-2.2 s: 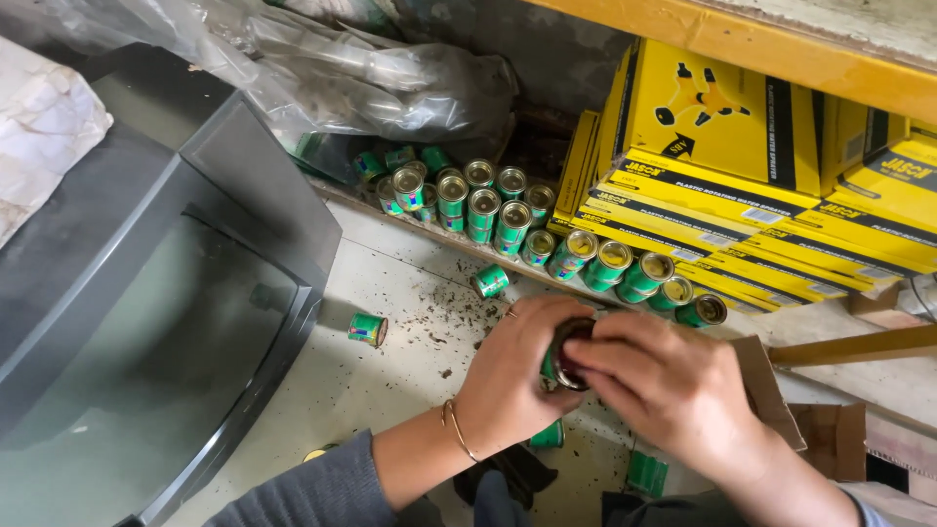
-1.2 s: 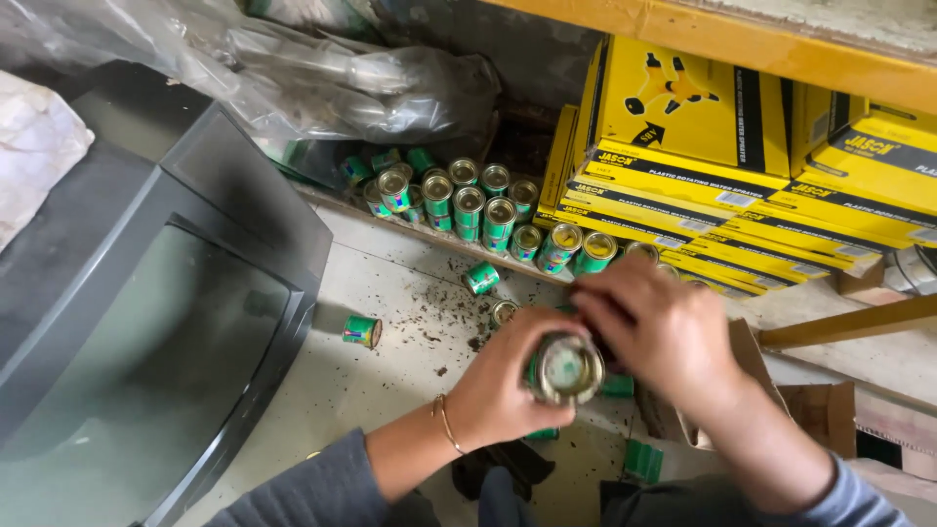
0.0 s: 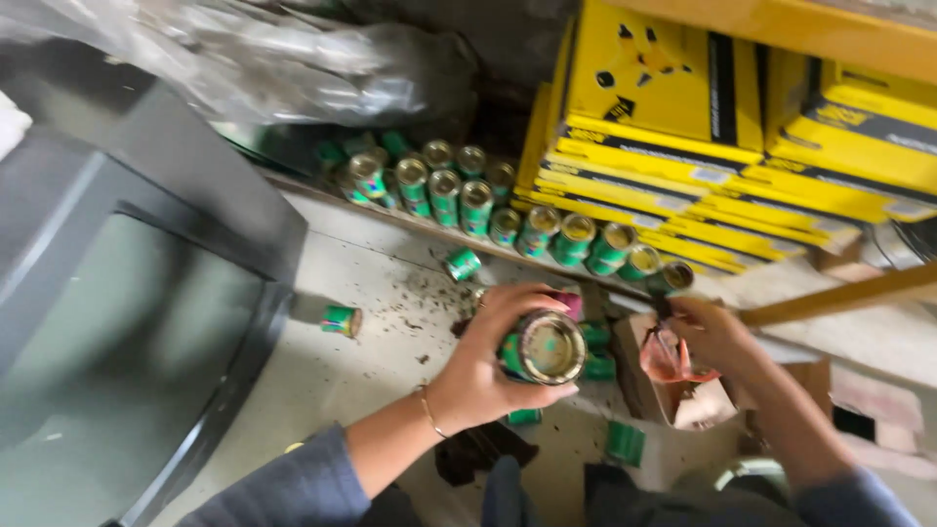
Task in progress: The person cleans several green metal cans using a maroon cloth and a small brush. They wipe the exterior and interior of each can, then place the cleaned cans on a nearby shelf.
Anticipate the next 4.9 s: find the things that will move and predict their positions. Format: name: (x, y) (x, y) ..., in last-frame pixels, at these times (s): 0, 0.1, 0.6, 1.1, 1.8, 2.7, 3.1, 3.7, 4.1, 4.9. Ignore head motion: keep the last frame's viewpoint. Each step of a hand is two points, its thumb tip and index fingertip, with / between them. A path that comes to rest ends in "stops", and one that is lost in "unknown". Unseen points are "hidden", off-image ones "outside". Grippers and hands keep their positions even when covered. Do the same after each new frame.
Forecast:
green metal paint can: (543, 348) (545, 349) (526, 342) (522, 352) (522, 353) (513, 362) (516, 364) (516, 364) (516, 360) (492, 317)
maroon cloth: (567, 305) (568, 303) (548, 291) (547, 304) (547, 306) (541, 320) (539, 315) (542, 316) (543, 320) (483, 260)
orange-handled scissors: (663, 346) (654, 327) (579, 360) (551, 354) (547, 332) (525, 363) (588, 360) (545, 358) (549, 377) (522, 356)
left hand: (574, 390)/(560, 309) (571, 389)/(562, 306) (545, 376)/(540, 300) (531, 390)/(538, 312) (535, 388)/(537, 316) (523, 398)/(536, 325) (530, 402)/(530, 320) (527, 399)/(529, 326) (523, 399)/(530, 325) (515, 318)/(474, 276)
right hand: (667, 328)/(663, 311) (681, 318)/(660, 304) (590, 375)/(576, 320) (580, 365)/(548, 335) (590, 350)/(558, 325) (585, 368)/(543, 351) (599, 364)/(609, 290) (585, 374)/(540, 358) (598, 381)/(537, 375) (554, 376)/(529, 337)

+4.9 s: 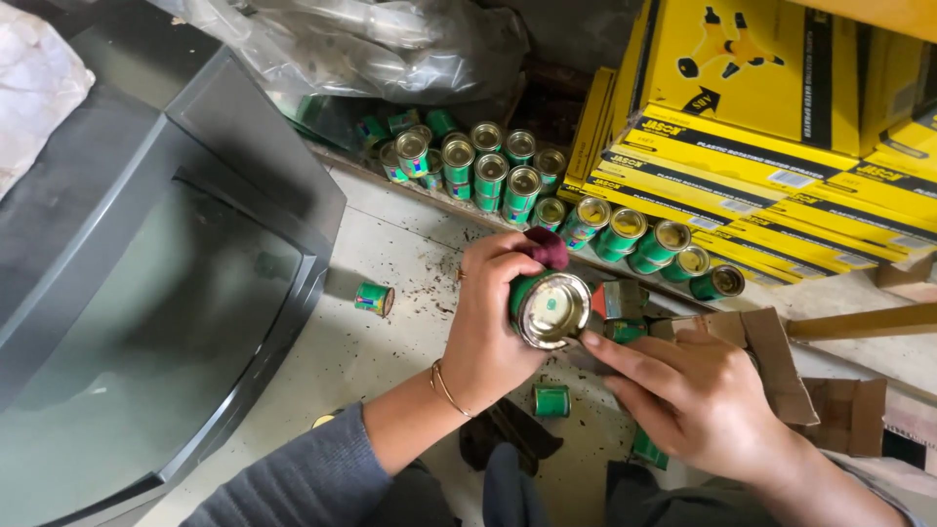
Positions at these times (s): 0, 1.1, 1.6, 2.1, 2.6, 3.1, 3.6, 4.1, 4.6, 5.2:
green metal paint can: (550, 309) (561, 314) (580, 351) (560, 335) (548, 318) (542, 317) (551, 330) (546, 323) (564, 332) (565, 336)
maroon cloth: (545, 249) (555, 259) (605, 302) (610, 319) (643, 335) (584, 334) (578, 308) (654, 333) (626, 319) (627, 314)
orange-handled scissors: (593, 356) (621, 337) (757, 378) (757, 378) (757, 378) (757, 378) (757, 378) hidden hidden hidden
left hand: (572, 311)/(536, 266) (582, 326)/(552, 274) (598, 391)/(587, 310) (570, 358)/(570, 288) (563, 343)/(557, 281) (556, 343)/(555, 279) (571, 354)/(569, 288) (576, 346)/(558, 280) (571, 362)/(571, 286) (536, 307)/(588, 302)
right hand: (610, 375)/(590, 333) (625, 319)/(622, 266) (673, 323)/(681, 268) (602, 333)/(606, 315) (624, 362)/(627, 353) (616, 354)/(618, 357) (609, 333)/(592, 320) (639, 360)/(656, 347) (602, 372)/(617, 299) (594, 367)/(624, 294)

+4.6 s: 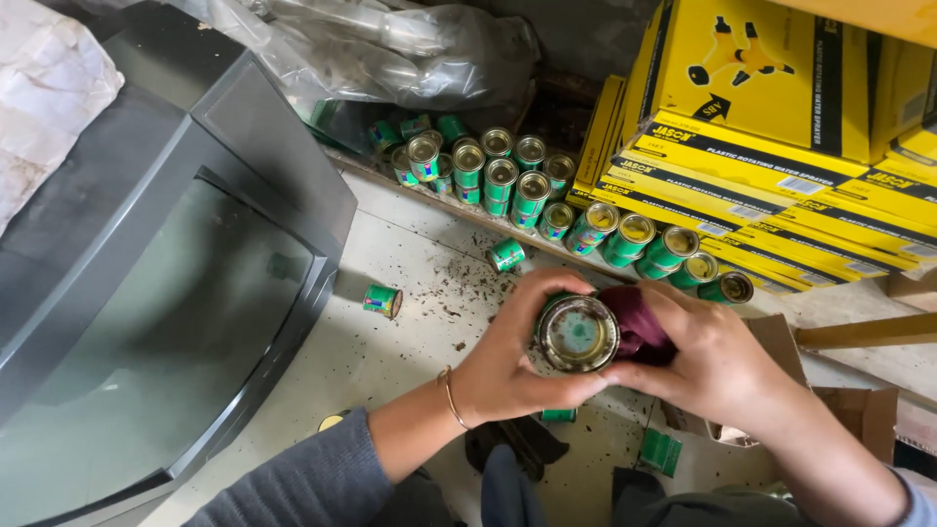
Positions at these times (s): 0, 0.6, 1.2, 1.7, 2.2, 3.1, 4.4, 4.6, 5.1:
green metal paint can: (575, 334) (576, 338) (568, 328) (570, 335) (609, 368) (575, 336) (563, 383) (565, 387) (545, 364)
maroon cloth: (635, 324) (636, 319) (670, 295) (626, 317) (614, 307) (569, 294) (572, 338) (568, 339) (544, 310)
orange-handled scissors: hidden hidden hidden hidden hidden (712, 332) (714, 345) (685, 354) (693, 364)
left hand: (582, 364)/(583, 289) (548, 309)/(599, 305) (562, 322)/(573, 290) (579, 349)/(589, 292) (623, 397)/(639, 336) (590, 378)/(587, 318) (571, 427)/(577, 359) (573, 428)/(580, 360) (550, 396)/(557, 331)
right hand: (611, 376)/(627, 304) (603, 372)/(634, 300) (649, 316)/(673, 284) (643, 339)/(636, 335) (652, 331)/(635, 286) (722, 326)/(683, 323) (618, 359)/(629, 346) (604, 367)/(615, 353) (617, 386)/(634, 357)

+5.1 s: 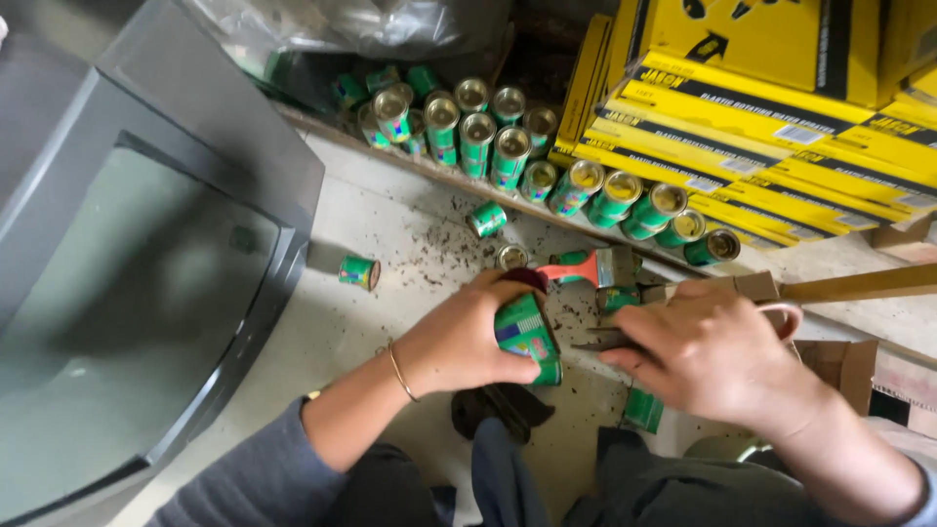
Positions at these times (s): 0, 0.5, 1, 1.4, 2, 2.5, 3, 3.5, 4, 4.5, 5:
green metal paint can: (527, 338) (532, 354) (535, 359) (540, 358) (552, 364) (566, 371) (568, 362) (566, 352) (568, 350) (569, 347) (543, 315)
maroon cloth: (524, 281) (531, 302) (538, 301) (544, 300) (561, 298) (586, 299) (576, 287) (556, 281) (553, 281) (549, 279) (521, 246)
orange-handled scissors: (681, 332) (664, 355) (662, 357) (666, 363) (666, 365) (643, 374) (627, 367) (632, 383) (628, 378) (639, 388) (653, 394)
left hand: (532, 372)/(539, 302) (534, 397)/(553, 323) (530, 395)/(552, 321) (539, 398)/(549, 321) (551, 397)/(560, 320) (565, 414)/(601, 306) (568, 403)/(587, 309) (581, 373)/(571, 300) (583, 363)/(573, 302) (578, 351)/(569, 302) (559, 337)/(545, 270)
right hand: (602, 357)/(619, 327) (581, 387)/(552, 315) (584, 380)/(552, 323) (590, 392)/(558, 315) (596, 397)/(566, 320) (611, 408)/(581, 317) (605, 388)/(587, 292) (598, 368)/(574, 289) (597, 362)/(580, 284) (614, 338)/(588, 261) (601, 375)/(587, 279)

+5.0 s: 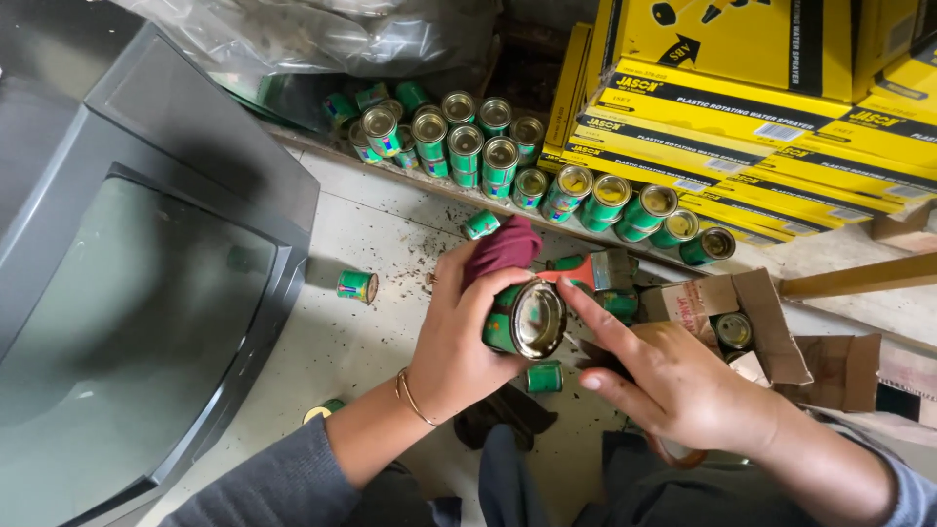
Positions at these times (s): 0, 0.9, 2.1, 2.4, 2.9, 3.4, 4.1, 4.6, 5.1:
green metal paint can: (526, 319) (545, 359) (607, 271) (594, 281) (651, 382) (701, 304) (678, 258) (668, 261) (668, 238)
maroon cloth: (502, 252) (539, 282) (515, 225) (520, 254) (577, 369) (593, 316) (618, 261) (629, 269) (605, 260)
orange-handled scissors: (637, 395) (660, 381) hidden hidden hidden hidden hidden hidden hidden
left hand: (544, 341)/(525, 274) (550, 403)/(554, 313) (549, 318)/(558, 230) (522, 284)/(528, 215) (551, 350)/(606, 307) (581, 298)/(599, 244) (643, 313)/(672, 274) (629, 316)/(663, 277) (623, 333)/(652, 315)
right hand: (586, 378)/(569, 282) (607, 365)/(591, 276) (580, 316)/(609, 228) (574, 321)/(598, 230) (668, 392)/(617, 329) (749, 331)/(676, 245) (693, 261)/(652, 222) (676, 268)/(670, 217) (717, 243)/(651, 208)

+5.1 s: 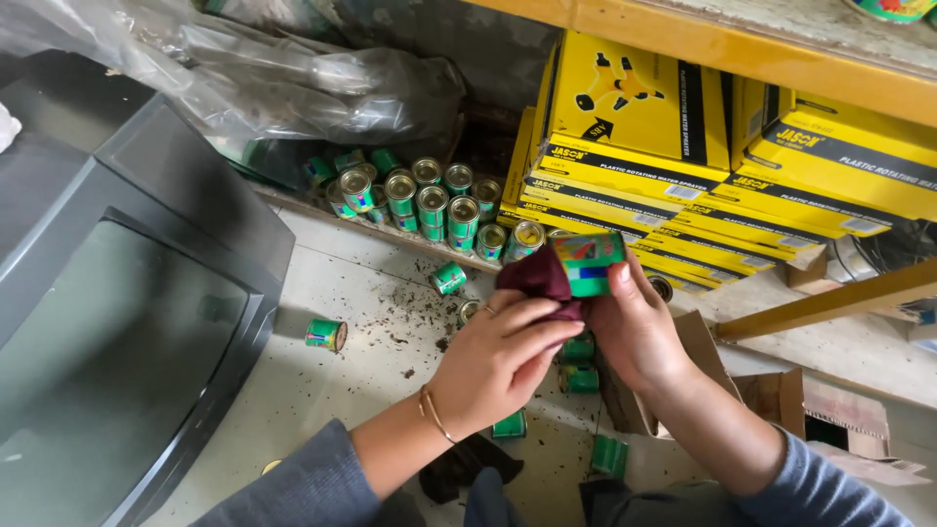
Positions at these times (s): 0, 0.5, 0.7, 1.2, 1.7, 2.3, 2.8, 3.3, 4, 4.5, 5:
green metal paint can: (590, 265) (590, 282) (577, 298) (561, 312) (581, 315) (593, 317) (589, 320) (572, 323) (570, 327) stops
maroon cloth: (537, 281) (522, 291) (546, 332) (511, 326) (472, 299) (528, 393) (530, 414) (531, 406) (528, 411) (524, 365) hidden
left hand: (555, 343)/(578, 326) (562, 346)/(583, 322) (560, 342)/(565, 298) (507, 271)/(512, 270) (447, 252)/(457, 252) (548, 330)/(570, 317) (567, 342)/(585, 363) (586, 387)/(571, 334) (582, 376)/(549, 320) (579, 370)/(572, 326) (576, 377)/(544, 310)
right hand: (624, 265)/(578, 243) (614, 292)/(567, 257) (595, 319)/(573, 265) (603, 340)/(552, 272) (659, 338)/(568, 267) (649, 314)/(604, 233) (644, 311)/(581, 250) (604, 329)/(564, 265) (582, 367)/(588, 267) (626, 315)/(562, 276) (581, 318)/(575, 248)

